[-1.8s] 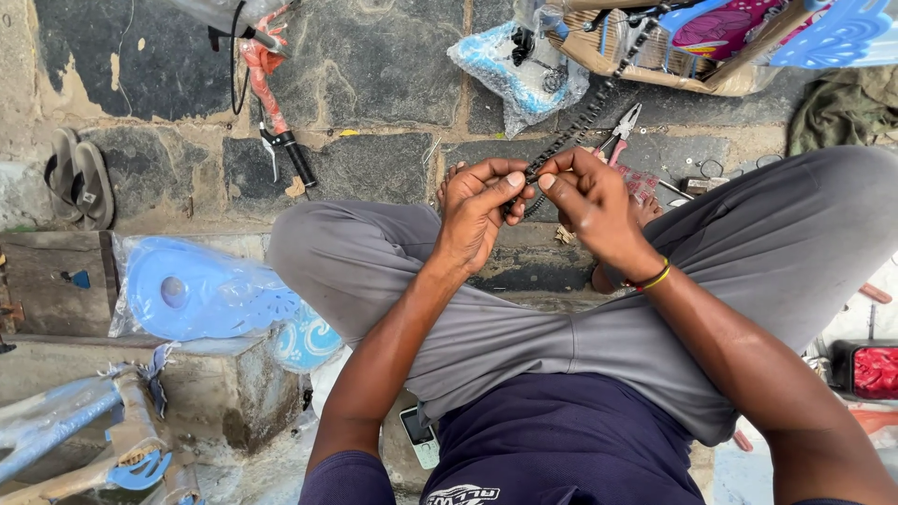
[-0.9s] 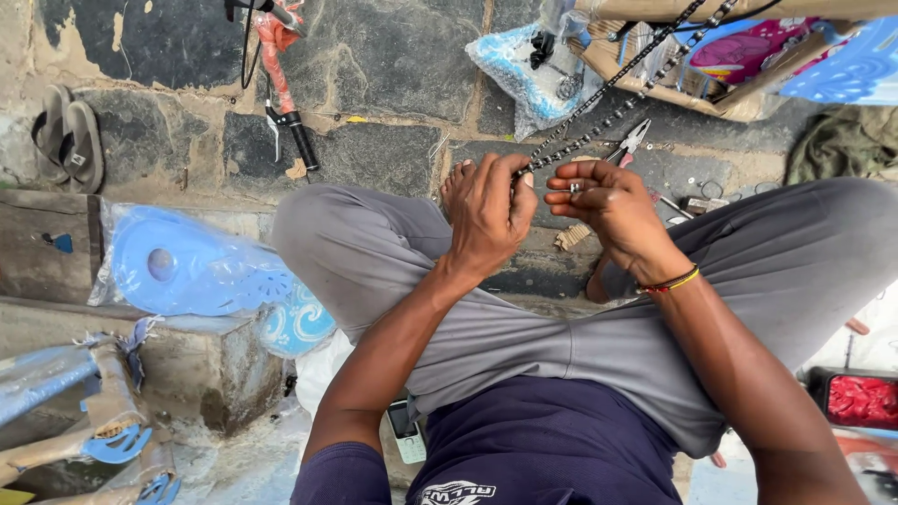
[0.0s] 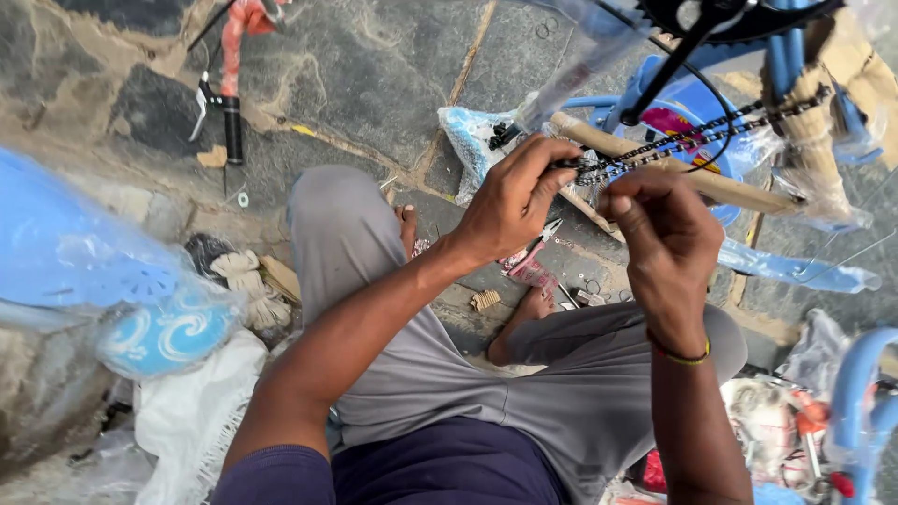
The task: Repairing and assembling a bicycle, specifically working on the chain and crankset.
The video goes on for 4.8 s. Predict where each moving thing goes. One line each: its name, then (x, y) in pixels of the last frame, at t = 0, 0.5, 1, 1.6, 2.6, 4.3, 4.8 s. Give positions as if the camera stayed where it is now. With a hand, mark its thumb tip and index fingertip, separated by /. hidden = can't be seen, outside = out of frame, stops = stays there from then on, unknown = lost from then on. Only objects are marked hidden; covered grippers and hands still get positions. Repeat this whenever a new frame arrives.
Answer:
black bicycle chain: (659, 149) (674, 129) (654, 135) (612, 157) (660, 174) (682, 182) (716, 5)
pink-handled pliers: (533, 248) hidden hidden (550, 243) (602, 296) (552, 232) (552, 232)
left hand: (568, 173)/(573, 152) (565, 182)/(571, 155) (550, 172)/(554, 150) (515, 188)/(516, 172) (561, 201)/(566, 184) (552, 193)/(565, 181) outside
right hand: (614, 199)/(616, 190) (587, 165)/(604, 140) (586, 189)/(603, 155) (529, 260)/(537, 266) (647, 374)/(629, 348) unknown

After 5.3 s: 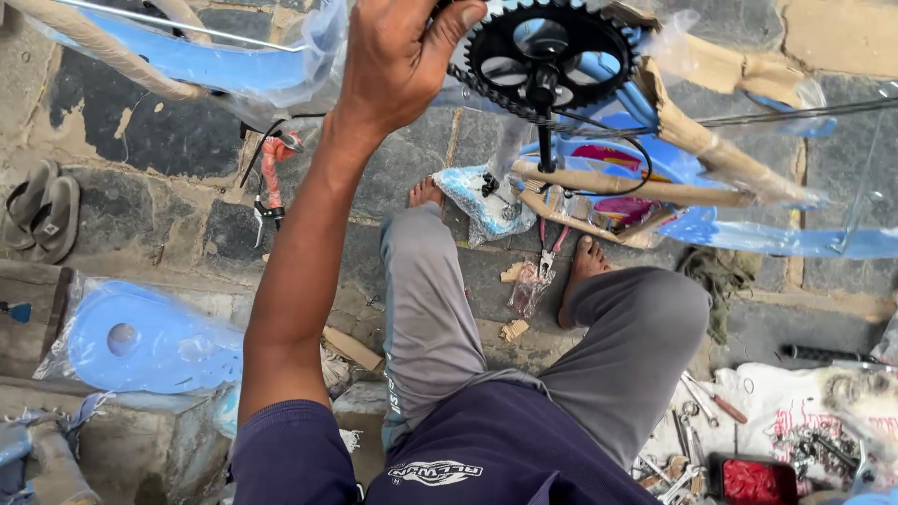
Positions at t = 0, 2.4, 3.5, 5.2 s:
black bicycle chain: (540, 6) (694, 65) (634, 95) (619, 46)
black crankset: (544, 53) (542, 65) (440, 35) (427, 20)
left hand: (478, 10)/(467, 4) (468, 98)/(457, 104) (387, 65)/(376, 68) (384, 56)/(371, 54)
right hand: (757, 7)/(751, 10) outside/(888, 145) (787, 211)/(801, 193) unknown

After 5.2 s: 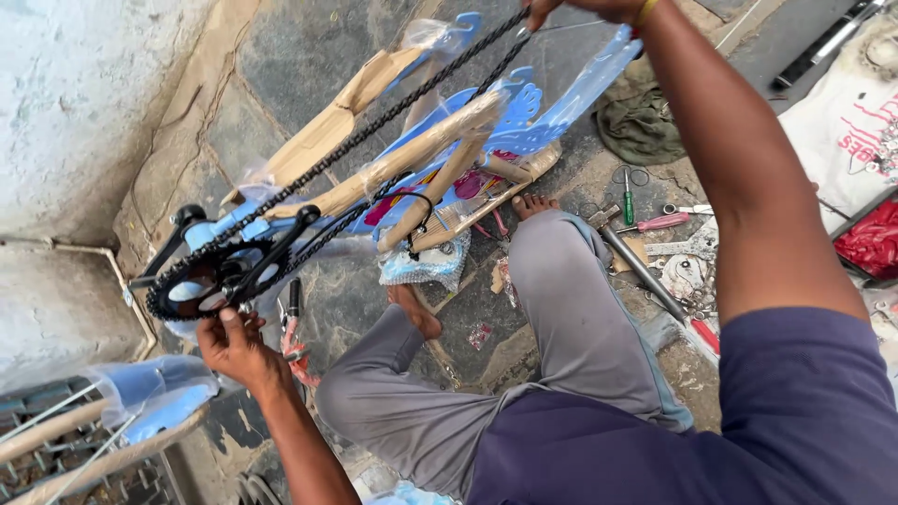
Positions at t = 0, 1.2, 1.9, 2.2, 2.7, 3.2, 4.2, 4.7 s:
black bicycle chain: (358, 137) (399, 167) (204, 278) (207, 269) (197, 274) (158, 256) (353, 314) (391, 296)
black crankset: (217, 278) (260, 245) (222, 302) (230, 288) (229, 291) (219, 311) hidden hidden
left hand: (226, 309)/(224, 311) (232, 303)/(210, 288) (198, 312)/(196, 303) (191, 315)/(190, 307) (189, 314)/(183, 311) (196, 312)/(193, 298) (356, 330)/(363, 331) (384, 329)/(390, 332)

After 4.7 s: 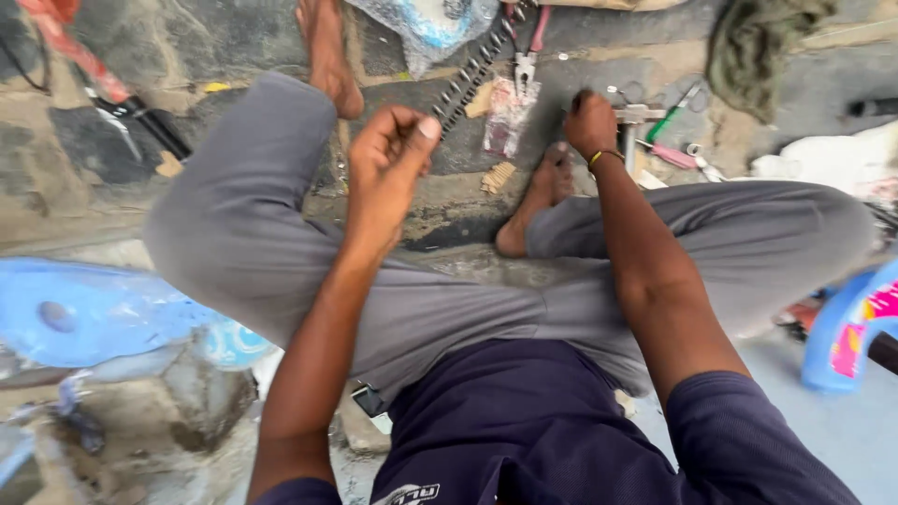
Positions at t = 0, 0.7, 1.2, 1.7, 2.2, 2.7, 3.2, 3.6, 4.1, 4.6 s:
black bicycle chain: (470, 77) (480, 81) (455, 88) (471, 115) (462, 117) (472, 126) (483, 112) (503, 108) (516, 117) (515, 123)
pink-handled pliers: (525, 49) (563, 94) (548, 230) (572, 263) (552, 236) (550, 162) (580, 151) (591, 162) (588, 186) (584, 190)
left hand: (433, 126)/(431, 132) (450, 100)/(462, 111) (437, 78)/(431, 98) (455, 105)/(444, 121) (451, 108)/(441, 126) (457, 104)/(447, 125) (466, 107)/(463, 123) (481, 112)/(475, 126) (488, 119)/(483, 135) (492, 143)/(500, 131)
right hand: (572, 110)/(573, 108) (603, 55)/(595, 52) (539, 288)/(540, 246) (612, 302)/(510, 255) (579, 282)/(524, 251) (538, 158)/(524, 154) (533, 174)/(533, 164) (505, 142)/(511, 118) (511, 142)/(515, 133) (520, 162)/(513, 153)

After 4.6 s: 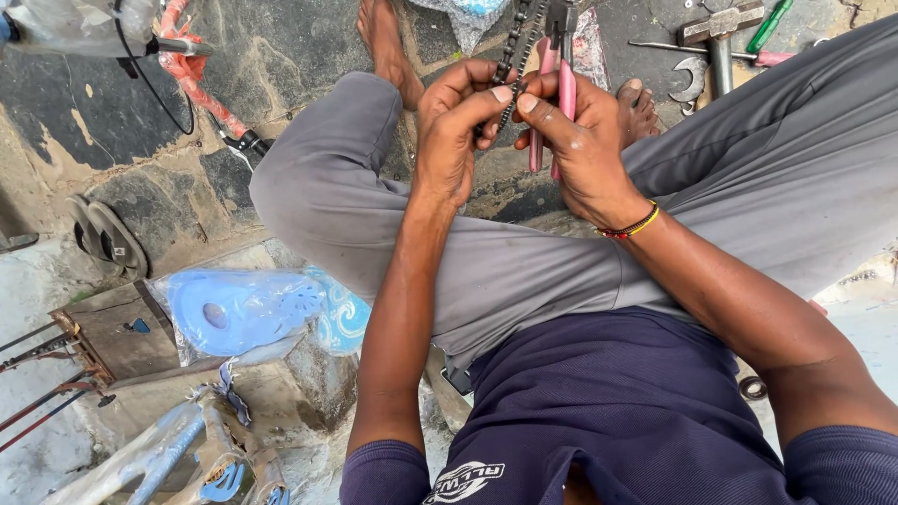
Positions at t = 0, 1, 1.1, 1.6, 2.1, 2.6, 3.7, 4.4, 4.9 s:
black bicycle chain: (516, 63) (518, 55) (516, 49) (520, 44) (526, 42) (523, 45) (535, 31) (517, 18) outside
pink-handled pliers: (554, 73) (603, 124) (558, 70) (528, 54) stops
left hand: (496, 87)/(505, 77) (488, 77)/(521, 94) (495, 86)/(516, 90) (497, 91)/(504, 93) (505, 94)/(508, 92) (504, 93)/(505, 89) (510, 101)/(516, 102) (459, 70)/(508, 79) (462, 54)/(498, 79)
right hand: (526, 100)/(521, 96) (596, 99)/(591, 108) (601, 98)/(591, 112) (504, 74)/(511, 61) (511, 76)/(512, 65) (520, 80)/(520, 63) (516, 81)/(543, 92) (493, 78)/(511, 91) (532, 56)/(531, 65)

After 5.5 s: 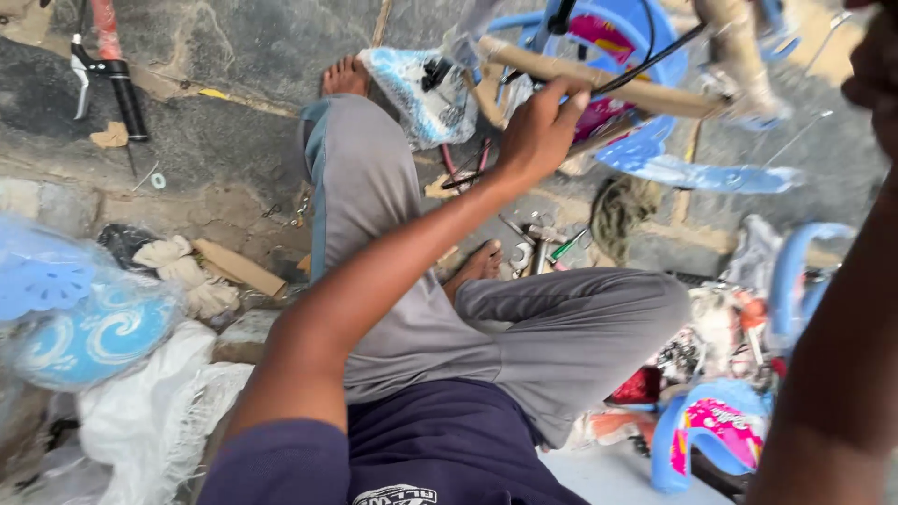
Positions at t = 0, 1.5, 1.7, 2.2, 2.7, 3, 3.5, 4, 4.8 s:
black bicycle chain: (638, 70) (443, 197) (469, 215) (582, 257) (411, 103) (378, 201) (473, 231) (482, 199) (491, 195)
left hand: (582, 90)/(583, 87) (534, 130)/(522, 143) (540, 161)/(506, 179) (572, 276)/(543, 281) unknown
right hand: (883, 31)/(858, 34) (538, 165)/(578, 182) (547, 185)/(530, 167) (580, 305)/(585, 266) (474, 233)/(501, 226) (487, 228)/(494, 230) (537, 201)/(540, 183) (542, 176)/(550, 156) (577, 203)/(585, 206)

